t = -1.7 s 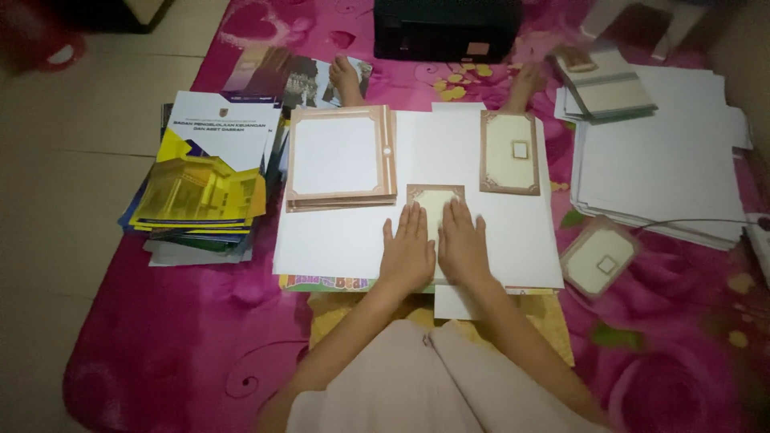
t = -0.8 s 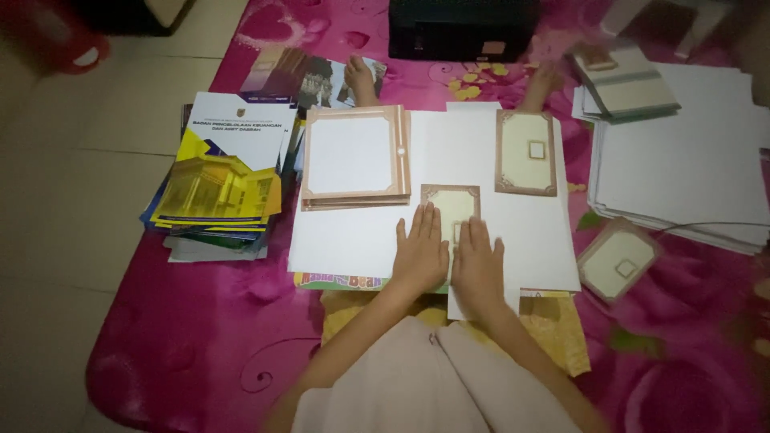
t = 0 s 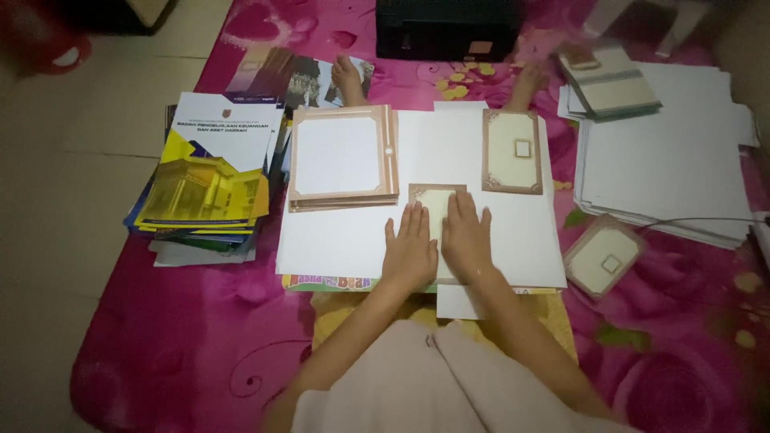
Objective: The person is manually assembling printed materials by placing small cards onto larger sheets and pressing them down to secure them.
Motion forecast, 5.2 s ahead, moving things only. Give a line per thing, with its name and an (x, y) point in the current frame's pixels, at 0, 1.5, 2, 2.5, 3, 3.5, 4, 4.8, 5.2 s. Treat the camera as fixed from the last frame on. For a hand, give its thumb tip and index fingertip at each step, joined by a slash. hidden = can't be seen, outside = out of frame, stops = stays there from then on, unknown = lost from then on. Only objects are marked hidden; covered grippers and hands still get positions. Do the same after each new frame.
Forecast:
left hand: (433, 240)/(424, 211) (442, 241)/(429, 211) (444, 248)/(431, 217) (443, 255)/(431, 223) (444, 255)/(429, 224) (446, 247)/(433, 215) (446, 234)/(429, 203) (447, 235)/(433, 206) (442, 256)/(427, 224)
right hand: (447, 218)/(452, 197) (449, 250)/(450, 223) stops

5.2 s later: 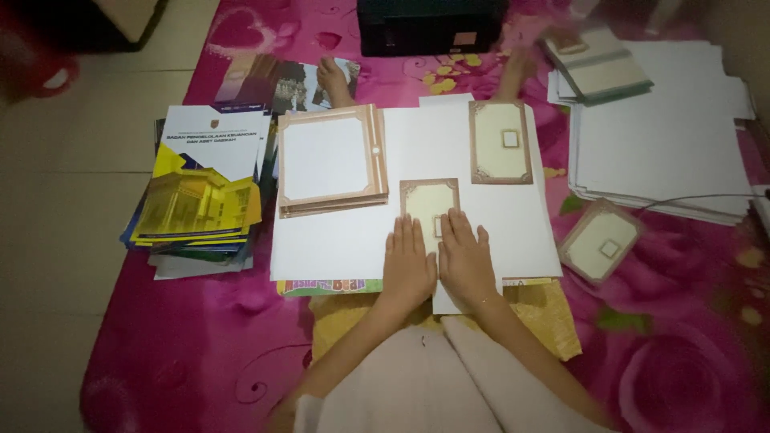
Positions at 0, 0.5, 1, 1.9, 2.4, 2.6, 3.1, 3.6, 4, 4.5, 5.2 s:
cream invitation card with brown border: (430, 227) (429, 228) (430, 228) (431, 232) (430, 231) (429, 229) (431, 230) (429, 231) (431, 228) (485, 164) (497, 138)
left hand: (432, 253)/(416, 222) (435, 247)/(421, 216) (434, 242)/(419, 209) (437, 213)/(421, 185) (434, 215)/(418, 187) (434, 230)/(417, 199) (434, 220)/(416, 191) (434, 218)/(418, 189) (435, 230)/(415, 199) (468, 215)/(452, 170) (459, 185)/(446, 149)
right hand: (442, 243)/(442, 217) (441, 244)/(442, 217) (441, 244)/(442, 216) (442, 243)/(444, 218) (442, 244)/(443, 218) (442, 241)/(447, 215) (444, 242)/(445, 212) (445, 245)/(443, 215) (446, 245)/(445, 214) (493, 188)/(498, 163) (509, 144)/(512, 136)

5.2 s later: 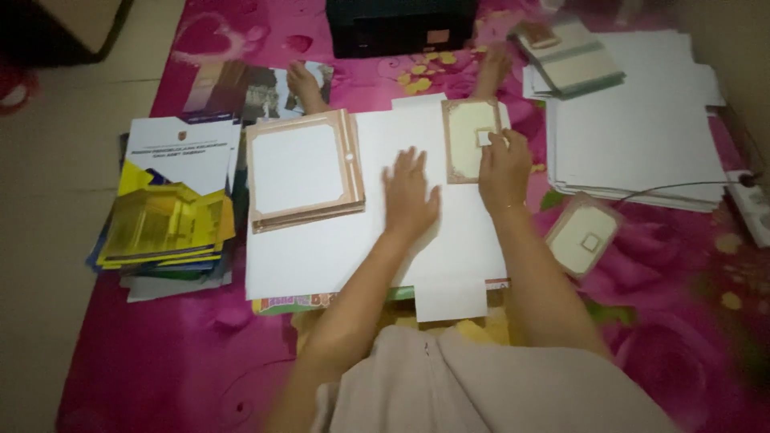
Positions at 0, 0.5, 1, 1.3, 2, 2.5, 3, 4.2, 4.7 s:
cream invitation card with brown border: (302, 166) (300, 169) (309, 170) (329, 175) (414, 236) (406, 235) (410, 237) (405, 243) (403, 239)
left hand: (438, 190)/(422, 155) (294, 205)/(263, 191) (287, 204)/(259, 195) (287, 205)/(258, 197) (406, 247)/(398, 217) (411, 248)/(396, 217) (407, 249)/(395, 219) (405, 256)/(392, 226) (408, 253)/(390, 225)
right hand: (486, 146)/(489, 138) (338, 203)/(362, 183) (359, 196)/(369, 198) (381, 197)/(390, 194) (444, 275)/(435, 251) (426, 264)/(425, 240) (424, 262)/(426, 236) (411, 246)/(412, 220) (412, 242)/(408, 218)

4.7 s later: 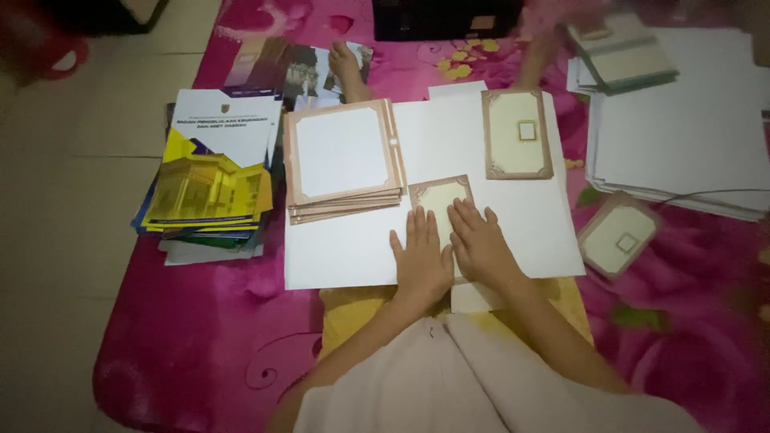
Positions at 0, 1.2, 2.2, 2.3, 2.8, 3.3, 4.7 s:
left hand: (448, 245)/(430, 215) (444, 230)/(435, 201) stops
right hand: (452, 234)/(448, 209) (454, 226)/(458, 203) (451, 246)/(457, 220) (453, 214)/(459, 191) (454, 221)/(460, 200) (455, 228)/(460, 205) (451, 241)/(454, 215)

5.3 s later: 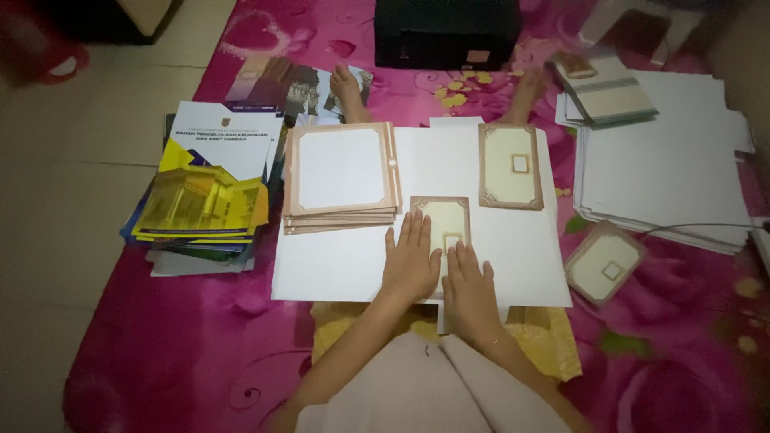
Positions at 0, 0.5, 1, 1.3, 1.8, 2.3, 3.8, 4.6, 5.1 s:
left hand: (438, 248)/(426, 220) (441, 251)/(429, 221) (440, 250)/(427, 221) (438, 254)/(425, 223) (436, 254)/(428, 220) (438, 252)/(429, 218) (442, 276)/(434, 242) (446, 225)/(433, 197) (444, 223)/(430, 195)
right hand: (445, 278)/(451, 251) (449, 271)/(454, 244) (448, 265)/(452, 239) (447, 232)/(451, 207) (444, 234)/(448, 210) (447, 251)/(450, 226) (451, 260)/(452, 234) stops

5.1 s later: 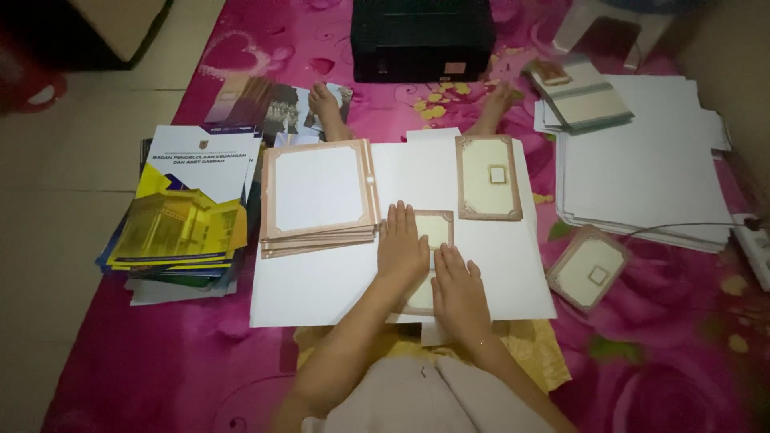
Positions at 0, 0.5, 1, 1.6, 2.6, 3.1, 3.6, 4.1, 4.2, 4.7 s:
left hand: (424, 236)/(409, 209) (425, 239)/(408, 211) (425, 250)/(410, 219) (423, 243)/(407, 213) (428, 284)/(414, 249) (428, 290)/(414, 256) (430, 286)/(416, 252) (428, 277)/(410, 243) (426, 285)/(410, 252) (430, 288)/(413, 254)

